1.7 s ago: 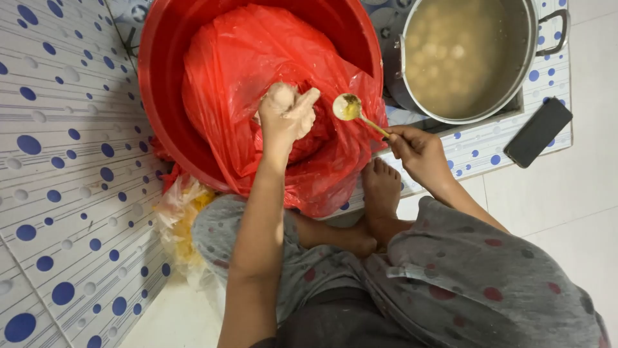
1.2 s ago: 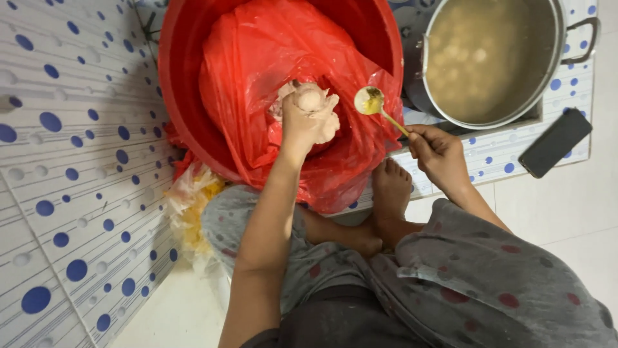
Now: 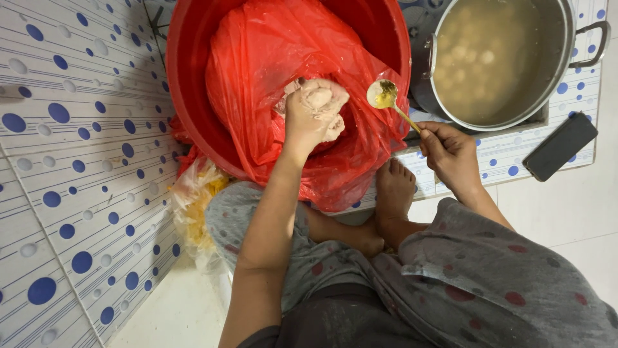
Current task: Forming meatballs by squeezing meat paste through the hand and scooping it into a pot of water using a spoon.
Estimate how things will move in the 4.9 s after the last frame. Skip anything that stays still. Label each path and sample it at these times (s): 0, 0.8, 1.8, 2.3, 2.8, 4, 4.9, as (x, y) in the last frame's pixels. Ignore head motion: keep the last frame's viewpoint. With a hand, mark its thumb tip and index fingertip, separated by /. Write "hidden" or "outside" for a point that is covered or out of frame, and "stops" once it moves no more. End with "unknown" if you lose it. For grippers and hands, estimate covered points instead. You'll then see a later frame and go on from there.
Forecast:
gold metal spoon: (398, 109) (364, 92) (479, 110) (384, 123) (374, 123) (388, 120) (390, 119)
handful of pink meat paste: (321, 104) (328, 109) (317, 99) (337, 107) (312, 94) (315, 100) (313, 106)
pale meatball: hidden (328, 100) (466, 95) hidden hidden hidden hidden
left hand: (342, 96)/(336, 95) (351, 102)/(338, 99) (335, 97)/(327, 105) (327, 73)/(334, 91) (339, 79)/(321, 82) (330, 86)/(330, 90) (334, 90)/(323, 93)
right hand: (428, 132)/(419, 126) (405, 122)/(393, 109) (494, 133)/(489, 125) (412, 141)/(404, 136) (405, 144)/(395, 136) (419, 141)/(410, 135) (420, 140)/(411, 134)

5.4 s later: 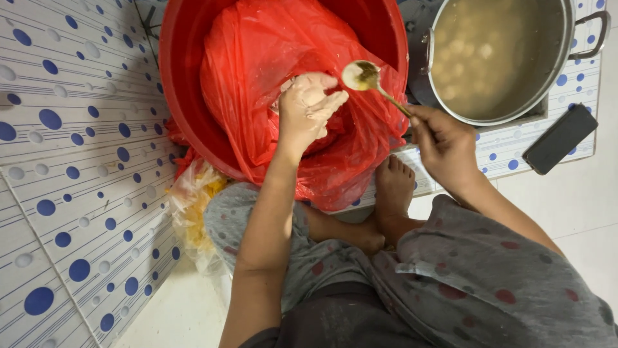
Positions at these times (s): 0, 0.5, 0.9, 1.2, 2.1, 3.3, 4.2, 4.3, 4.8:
gold metal spoon: (381, 92) (349, 103) (376, 115) (466, 99) (372, 131) (385, 124) (393, 104) (391, 96) (350, 99)
handful of pink meat paste: (311, 97) (315, 113) (317, 104) (312, 98) (338, 101) (318, 104) (314, 95) (317, 99) (317, 109)
pale meatball: (312, 96) (315, 98) (352, 102) (449, 80) hidden hidden hidden hidden hidden
left hand: (341, 98)/(328, 82) (336, 87)/(330, 97) (333, 105)/(327, 94) (331, 99)/(326, 96) (373, 114)/(360, 114) (355, 100)/(334, 109) (343, 97)/(332, 83) (346, 101)/(336, 87) (340, 91)/(329, 98)
right hand: (416, 119)/(406, 109) (380, 130)/(369, 117) (412, 131)/(402, 125) (483, 124)/(477, 120) (408, 141)/(399, 140) (421, 142)/(410, 137) (428, 130)/(416, 122) (424, 123)/(415, 112) (382, 126)/(370, 114)

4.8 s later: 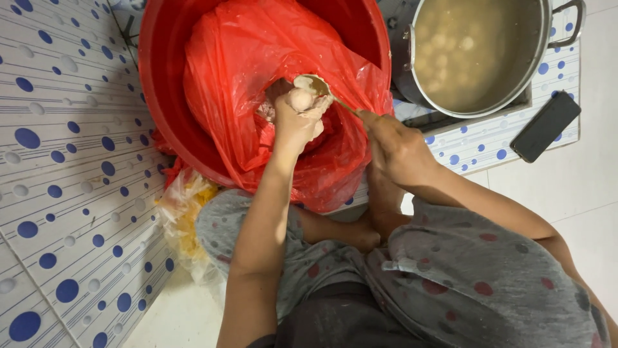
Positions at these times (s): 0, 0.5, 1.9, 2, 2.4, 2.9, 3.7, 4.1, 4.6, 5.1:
gold metal spoon: (335, 99) (397, 100) (363, 133) (383, 113) (461, 80) (512, 41) (469, 84) (479, 70) (429, 80) (356, 92)
handful of pink meat paste: (305, 110) (301, 104) (290, 97) (289, 98) (306, 108) (306, 104) (299, 99) (296, 105) (299, 104) (311, 110)
pale meatball: (300, 99) (375, 85) hidden hidden hidden hidden hidden hidden hidden hidden
left hand: (327, 91)/(317, 99) (316, 101)/(311, 108) (285, 80)/(286, 75) (284, 79)/(286, 76) (327, 100)/(319, 106) (324, 100)/(320, 95) (315, 93)/(313, 91) (302, 92)/(308, 104) (333, 106)/(315, 100) (336, 110)/(327, 96)
right hand: (368, 125)/(357, 113) (428, 124)/(420, 119) (400, 147)/(390, 141) (419, 133)/(412, 127) (478, 99)/(474, 93) (531, 68)/(529, 54) (491, 104)/(487, 97) (503, 104)/(498, 91) (458, 108)/(452, 100) (398, 117)/(386, 109)

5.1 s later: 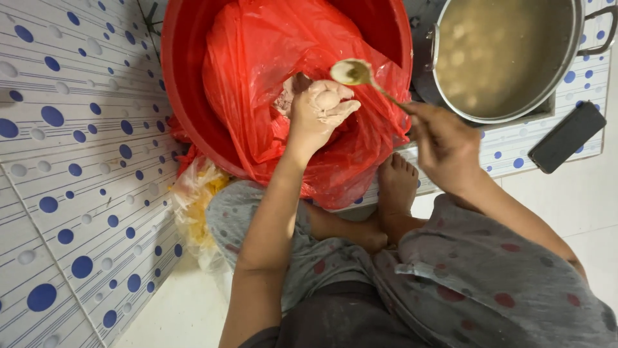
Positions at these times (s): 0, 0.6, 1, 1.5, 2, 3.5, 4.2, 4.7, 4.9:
gold metal spoon: (376, 86) (359, 108) (442, 90) (444, 83) (362, 128) (406, 93) (405, 96) stops
handful of pink meat paste: (327, 102) (324, 113) (314, 101) (329, 106) (317, 104) (322, 99) (333, 101) (325, 98) (324, 105)
pale meatball: (327, 99) (334, 102) (423, 74) hidden hidden hidden hidden hidden hidden
left hand: (353, 104)/(345, 89) (339, 102)/(334, 107) (332, 99)/(326, 104) (352, 96)/(327, 101) (324, 81)/(314, 88) (344, 92)/(340, 85) (358, 105)/(349, 97) (349, 94)/(341, 91) (348, 97)/(336, 103)
right hand: (418, 114)/(406, 105) (395, 129)/(383, 126) (466, 115)/(462, 112) (465, 111)/(460, 109) (390, 145)/(379, 141) (435, 123)/(426, 114) (433, 124)/(424, 116) stops

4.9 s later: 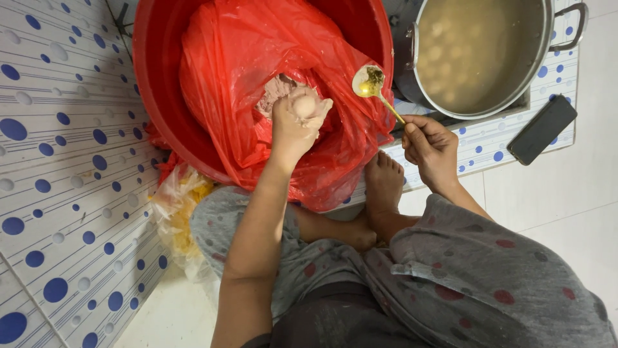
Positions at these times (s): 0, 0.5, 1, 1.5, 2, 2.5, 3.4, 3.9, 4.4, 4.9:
gold metal spoon: (383, 99) (381, 90) (344, 97) (367, 108) (475, 59) (351, 114) (393, 79) (407, 81) (399, 83) (321, 148)
handful of pink meat paste: (306, 108) (305, 102) (310, 110) (303, 103) (303, 101) (303, 100) (281, 99) (273, 122) (279, 149) (275, 162)
pale meatball: (304, 105) (305, 101) (306, 99) (344, 95) hidden hidden hidden hidden hidden hidden
left hand: (329, 100)/(318, 107) (333, 103)/(320, 93) (337, 104)/(325, 101) (318, 99)/(311, 105) (320, 95)/(311, 105) (316, 94)/(303, 90) (300, 94)/(292, 98) (280, 130)/(275, 128) (284, 162)/(284, 150) (283, 176)/(282, 163)
right hand: (411, 126)/(403, 118) (413, 118)/(403, 109) (380, 124)/(369, 111) (401, 127)/(392, 121) (484, 93)/(482, 83) (381, 137)/(371, 127) (425, 109)/(415, 96) (438, 113)/(430, 102) (431, 116)/(423, 105) (349, 149)/(339, 149)

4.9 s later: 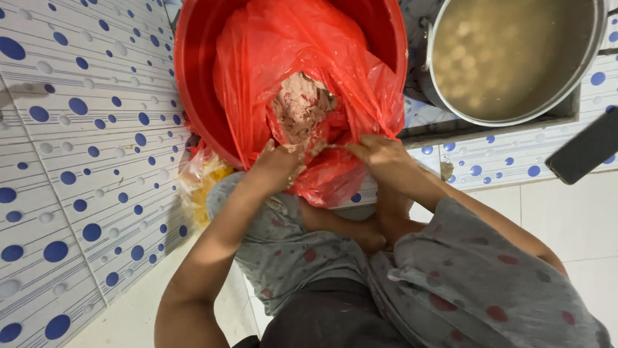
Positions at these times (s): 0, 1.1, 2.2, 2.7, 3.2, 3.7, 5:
gold metal spoon: (333, 146) (353, 130) (394, 114) (404, 119) (402, 113) stops
handful of pink meat paste: (290, 158) (279, 131) (264, 89) (270, 95) (308, 101) (309, 105) (304, 100)
left hand: (296, 172)/(296, 159) (293, 140)/(282, 134) (283, 101)/(279, 100) (270, 81)/(269, 69) (320, 103)/(322, 97) (326, 99)/(317, 94) (321, 103)/(314, 89)
right hand: (360, 149)/(351, 148) (386, 146)/(374, 137) (429, 134)/(420, 125) (440, 144)/(434, 132) (437, 142)/(432, 130) (437, 141)/(430, 130) (434, 136)/(425, 124)

